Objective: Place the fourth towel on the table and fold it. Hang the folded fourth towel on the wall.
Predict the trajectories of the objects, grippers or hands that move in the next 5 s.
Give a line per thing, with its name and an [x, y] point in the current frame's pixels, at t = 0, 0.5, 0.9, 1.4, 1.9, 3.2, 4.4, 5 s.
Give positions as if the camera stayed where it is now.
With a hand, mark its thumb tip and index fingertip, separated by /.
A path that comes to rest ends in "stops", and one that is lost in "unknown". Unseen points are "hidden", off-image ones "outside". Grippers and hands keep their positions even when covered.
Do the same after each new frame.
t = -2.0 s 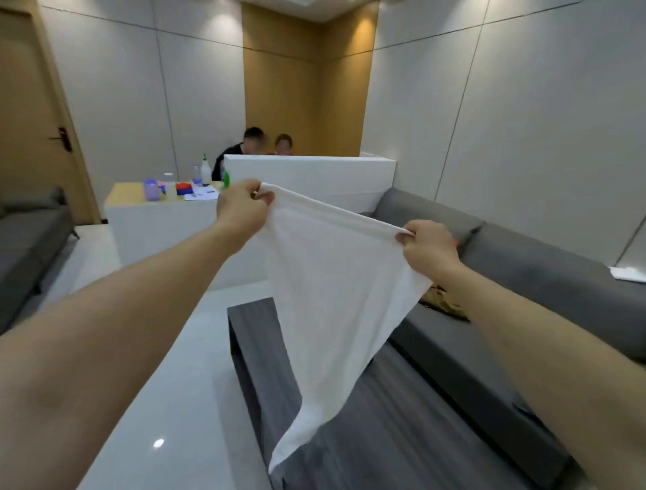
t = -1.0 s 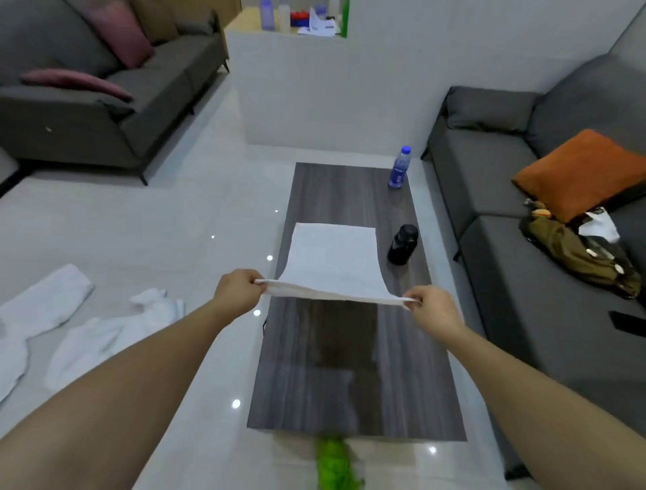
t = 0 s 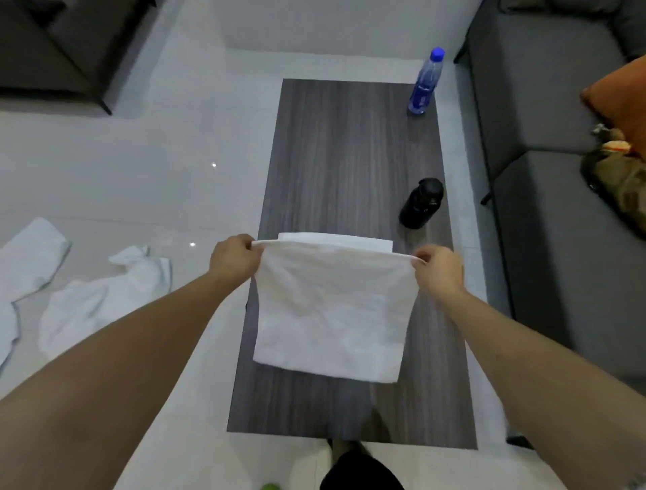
white towel: [333, 308] [335, 294] [333, 291] [326, 347] [310, 447] hidden hidden hidden
left hand: [254, 244]/[257, 252] [283, 321]/[273, 315] [301, 370]/[307, 344] [282, 440]/[296, 422] [264, 447]/[274, 434] unknown
right hand: [415, 260]/[412, 257] [380, 335]/[389, 329] [327, 376]/[332, 347] [328, 444]/[322, 423] [338, 460]/[338, 453] unknown

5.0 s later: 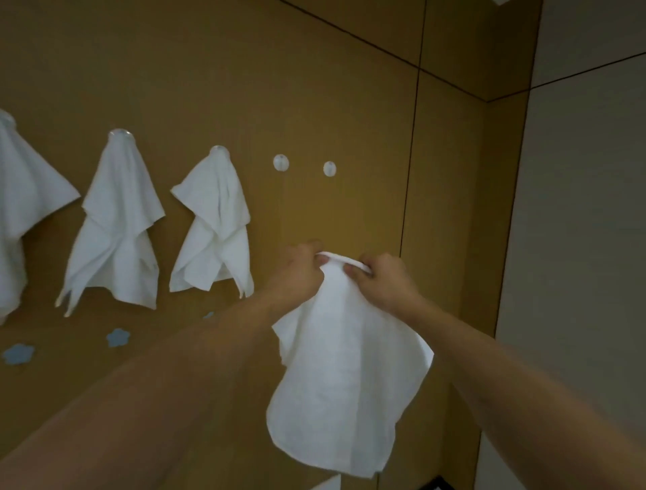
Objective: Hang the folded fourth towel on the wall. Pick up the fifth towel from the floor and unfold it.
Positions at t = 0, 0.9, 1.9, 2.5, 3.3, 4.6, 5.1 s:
white towel: [345, 364] [301, 239] [290, 233] [293, 219] hidden hidden hidden
left hand: [319, 256]/[320, 267] [297, 184]/[287, 190] [277, 194]/[272, 196] [300, 229]/[303, 219] outside unknown
right hand: [348, 266]/[360, 282] [313, 186]/[302, 178] [291, 201]/[286, 196] [318, 253]/[314, 242] outside unknown

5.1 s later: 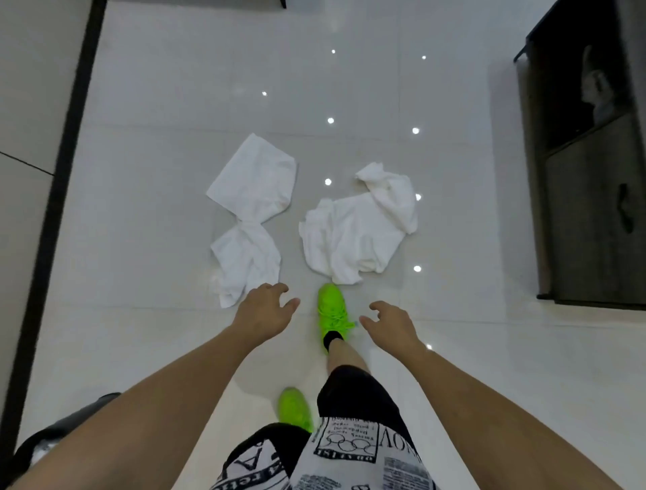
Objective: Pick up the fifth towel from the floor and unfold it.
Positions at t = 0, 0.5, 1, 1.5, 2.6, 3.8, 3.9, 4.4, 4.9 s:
white towel: [341, 240] [341, 240] [341, 240] [344, 241] [376, 179] outside outside outside outside
left hand: [297, 298]/[284, 287] [326, 238]/[319, 234] [321, 251]/[316, 248] [328, 255]/[324, 252] [370, 114]/[410, 63] unknown
right hand: [359, 318]/[369, 307] [360, 260]/[363, 265] [361, 249]/[360, 252] [351, 258]/[353, 260] [472, 41]/[410, 79] unknown

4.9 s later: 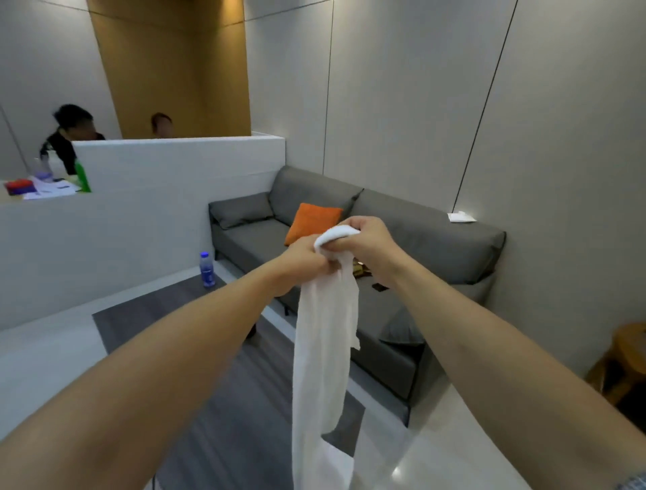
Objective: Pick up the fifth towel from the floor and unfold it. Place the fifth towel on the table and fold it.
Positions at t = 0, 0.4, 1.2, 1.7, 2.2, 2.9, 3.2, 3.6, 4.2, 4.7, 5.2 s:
white towel: [323, 349] [284, 302] [160, 237] [167, 239] [215, 342] [259, 433] [231, 363] [178, 278] [186, 230] [228, 305] [271, 394]
left hand: [337, 265]/[352, 249] [281, 216]/[275, 218] [70, 169]/[70, 175] [85, 229]/[90, 228] [162, 393]/[172, 395] [205, 442]/[206, 449] [155, 333]/[155, 343] [84, 201]/[83, 209] [102, 185]/[101, 188] [163, 321]/[168, 324] [228, 456]/[230, 465]
right hand: [323, 248]/[331, 240] [300, 227]/[304, 240] [208, 176]/[210, 181] [228, 213]/[224, 217] [285, 326]/[278, 330] [314, 361]/[312, 368] [284, 283]/[283, 290] [230, 187]/[228, 193] [234, 177]/[231, 179] [281, 275]/[278, 278] [328, 367]/[331, 372]

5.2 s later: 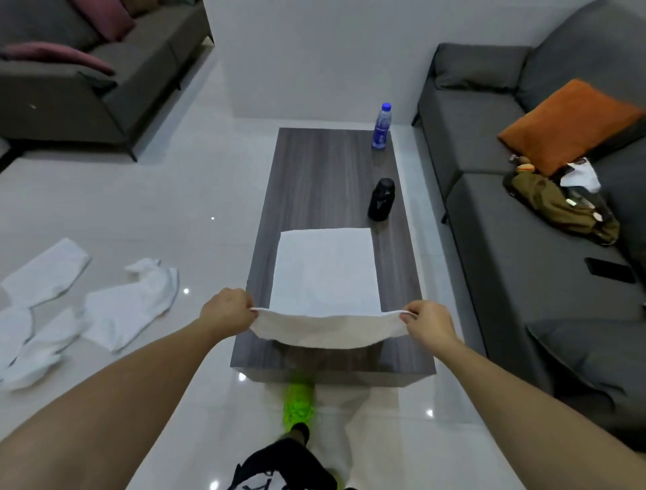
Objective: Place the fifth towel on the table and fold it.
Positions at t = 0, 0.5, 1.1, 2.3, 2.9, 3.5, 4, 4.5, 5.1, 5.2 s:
white towel: [326, 290] [325, 283] [325, 261] [328, 278] [322, 306] [318, 315] [315, 269] [315, 206] [326, 246] [329, 269]
left hand: [250, 310]/[249, 317] [263, 268]/[258, 277] [274, 251]/[273, 256] [272, 320]/[272, 324] [272, 349]/[267, 354] [258, 355]/[256, 353] [239, 238]/[239, 232] [248, 182]/[251, 172] [256, 258]/[260, 247] [261, 291]/[266, 283]
right hand: [404, 313]/[403, 320] [393, 275]/[394, 279] [371, 249]/[373, 251] [378, 321]/[378, 319] [373, 340]/[376, 346] [379, 345]/[384, 348] [396, 239]/[400, 236] [391, 181]/[394, 180] [392, 257]/[400, 254] [392, 287]/[399, 284]

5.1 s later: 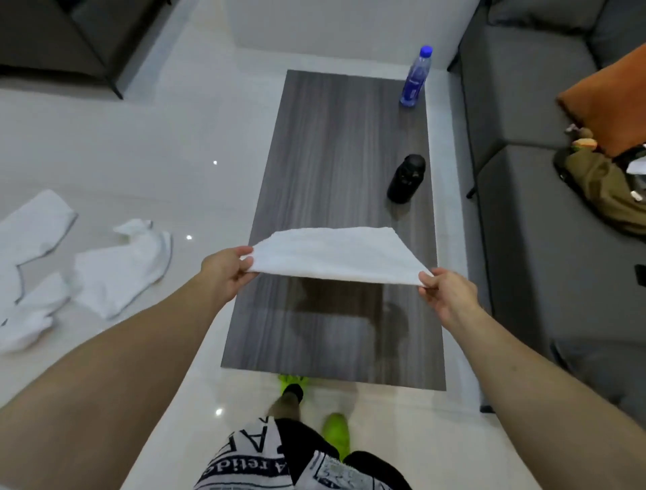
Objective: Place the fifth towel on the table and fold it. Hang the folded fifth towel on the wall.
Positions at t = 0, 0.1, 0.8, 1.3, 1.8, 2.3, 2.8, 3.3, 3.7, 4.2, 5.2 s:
white towel: [335, 256] [336, 280] [335, 318] [331, 328] [184, 449] hidden hidden hidden hidden hidden hidden
left hand: [246, 266]/[252, 251] [253, 302]/[259, 291] [276, 391]/[278, 380] [274, 396]/[276, 386] [37, 444]/[46, 430] unknown
right hand: [418, 279]/[428, 271] [413, 310]/[421, 303] [350, 410]/[346, 375] [347, 390]/[336, 371] [186, 395]/[184, 402] unknown

